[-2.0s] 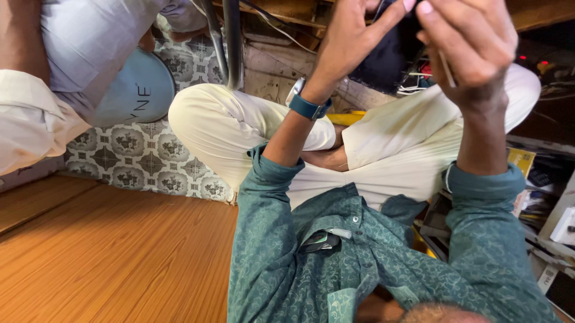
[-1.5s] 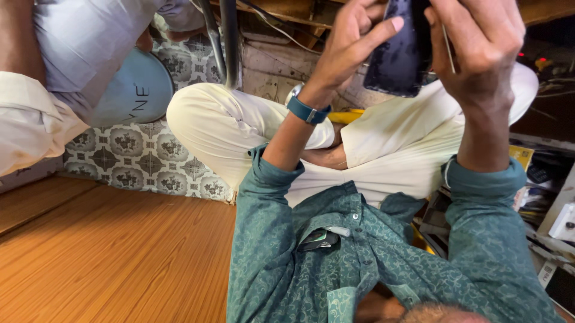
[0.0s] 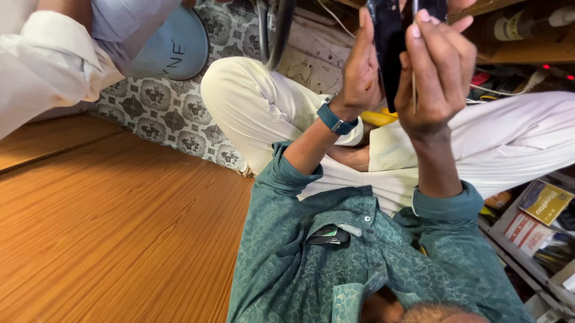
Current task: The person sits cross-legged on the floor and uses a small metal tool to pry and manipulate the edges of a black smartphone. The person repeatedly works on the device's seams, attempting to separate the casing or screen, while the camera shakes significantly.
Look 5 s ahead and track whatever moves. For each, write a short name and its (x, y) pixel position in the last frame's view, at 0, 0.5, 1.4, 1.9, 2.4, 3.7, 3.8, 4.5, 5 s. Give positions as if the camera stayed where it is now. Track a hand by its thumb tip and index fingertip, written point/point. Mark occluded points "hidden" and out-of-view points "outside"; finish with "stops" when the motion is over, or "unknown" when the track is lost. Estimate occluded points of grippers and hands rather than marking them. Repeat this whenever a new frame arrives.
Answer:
black smartphone back cover: (394, 47) (393, 45) (391, 45) (391, 50) (413, 35) (426, 35) (435, 38) (427, 34) (433, 30)
thin metal pry tool: (414, 63) (417, 8) (411, 11) (413, 13) (425, 21) (450, 19) (452, 21) (431, 81) hidden
left hand: (362, 28)/(396, 12) (361, 23)/(400, 10) (362, 22)/(405, 14) (366, 24)/(406, 17) (378, 20)/outside (396, 23)/outside (405, 21)/outside (407, 25)/outside (413, 11)/outside
right hand: (404, 42)/(412, 23) (412, 42)/(416, 24) (409, 47)/(413, 28) (411, 46)/(414, 29) (420, 58)/(422, 40) (439, 63)/(451, 36) (445, 61)/(455, 39) (430, 56)/(432, 31) (437, 36)/(440, 13)

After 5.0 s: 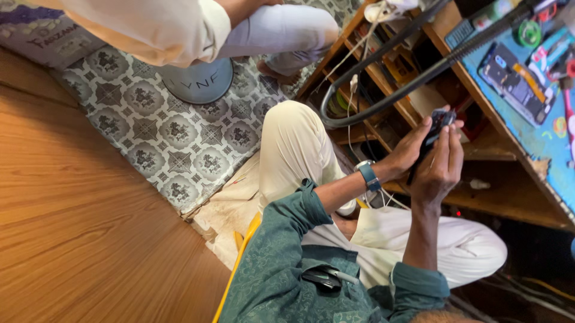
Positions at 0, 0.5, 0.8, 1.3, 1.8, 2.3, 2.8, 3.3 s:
black smartphone back cover: (429, 139) (421, 144) (419, 145) (423, 143) (425, 160) (422, 155) (429, 155) (424, 168)
thin metal pry tool: hidden hidden hidden (498, 164) (479, 167) (440, 163) (497, 185) hidden
left hand: (424, 121)/(446, 109) (413, 114)/(445, 115) (409, 113)/(437, 121) (410, 107)/(446, 121) (405, 145)/(416, 150) (413, 140)/(424, 140) (419, 119)/(452, 140) (423, 150)/(436, 156)
right hand: (440, 140)/(447, 127) (451, 141)/(452, 133) (459, 138)/(461, 131) (480, 155)/(493, 153) (471, 153)/(480, 149) (453, 144)/(457, 147) (473, 160)/(485, 165) (456, 154)/(459, 162)

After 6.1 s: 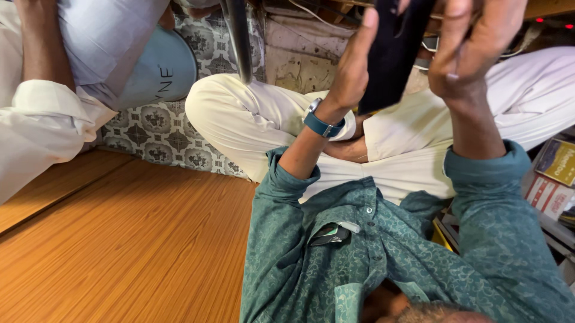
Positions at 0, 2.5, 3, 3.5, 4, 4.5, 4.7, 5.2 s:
black smartphone back cover: (394, 49) (401, 52) (401, 42) (380, 45) (371, 43) (372, 44) stops
thin metal pry tool: hidden hidden outside (416, 58) (397, 55) hidden hidden hidden
left hand: (364, 37)/(377, 12) (396, 29)/(393, 5) (391, 21)/(394, 3) (372, 7)/(368, 1) (373, 4)/(367, 9) stops

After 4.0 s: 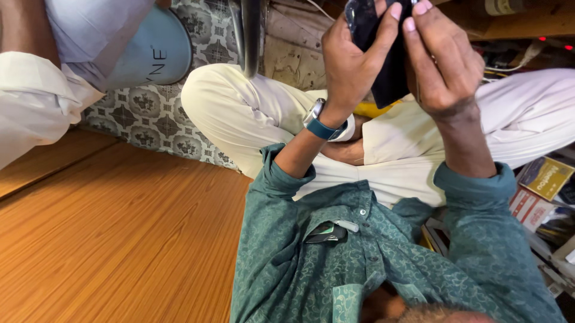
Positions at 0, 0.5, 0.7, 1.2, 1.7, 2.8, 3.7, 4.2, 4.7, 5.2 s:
black smartphone back cover: (388, 52) (389, 53) (391, 54) (390, 56) (390, 57) (390, 57) (414, 42) (424, 45) (419, 43) (411, 65)
thin metal pry tool: (417, 67) hidden hidden hidden hidden hidden (481, 37) (462, 53) (469, 41) (462, 48)
left hand: (395, 13)/(388, 17) (393, 13)/(387, 18) (391, 13)/(387, 17) (393, 14)/(390, 16) (394, 15)/(389, 17) (394, 14)/(388, 15) (421, 43)/(422, 15) (426, 55)/(436, 20) (424, 48)/(426, 15) (426, 38)/(422, 19)
right hand: (414, 27)/(411, 17) (417, 29)/(412, 18) (413, 28)/(409, 16) (408, 31)/(409, 11) (404, 31)/(409, 12) (407, 32)/(408, 14) (453, 14)/(468, 16) (468, 10)/(474, 17) (456, 16)/(468, 27) (462, 13)/(468, 14)

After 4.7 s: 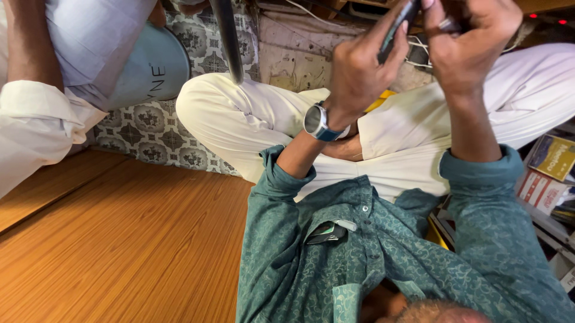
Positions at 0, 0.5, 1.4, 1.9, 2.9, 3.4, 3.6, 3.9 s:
black smartphone back cover: (398, 31) (392, 54) (389, 53) (377, 49) (414, 35) (390, 54) (383, 50) (390, 54)
thin metal pry tool: (447, 24) (441, 32) (450, 30) (480, 23) (431, 34) (423, 55) (475, 29) hidden
left hand: (404, 36)/(401, 3) (403, 25)/(398, 7) (393, 22)/(390, 2) (376, 9)/(371, 18) (408, 45)/(416, 4) (394, 20)/(391, 15) (385, 10)/(377, 16) (400, 22)/(394, 5)
right hand: outside/(445, 11) outside outside/(436, 1) outside/(446, 17) (434, 14)/outside (453, 15)/(457, 9) outside/(465, 8) outside/(442, 15)

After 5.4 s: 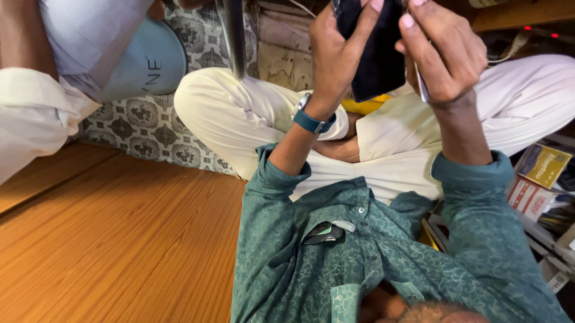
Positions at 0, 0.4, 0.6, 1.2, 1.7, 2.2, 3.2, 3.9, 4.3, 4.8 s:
black smartphone back cover: (377, 45) (374, 47) (375, 47) (378, 43) (384, 48) (378, 50) (407, 43) (409, 74) (401, 74) (396, 63)
thin metal pry tool: (420, 74) (400, 72) hidden hidden hidden hidden (461, 35) (457, 61) (515, 30) hidden
left hand: (376, 6)/(376, 7) (377, 4)/(373, 7) (376, 5)/(373, 11) (376, 5)/(376, 15) (385, 12)/(385, 22) (377, 8)/(374, 16) (414, 33)/(413, 11) (425, 44)/(427, 24) (422, 44)/(432, 38) (410, 36)/(407, 24)
right hand: (398, 30)/(406, 16) (395, 20)/(392, 4) (386, 22)/(386, 3) (395, 23)/(396, 8) (398, 19)/outside (391, 25)/(389, 7) (447, 11)/(458, 15) (481, 6)/(474, 5) (475, 10)/(479, 13) (485, 1)/(471, 33)

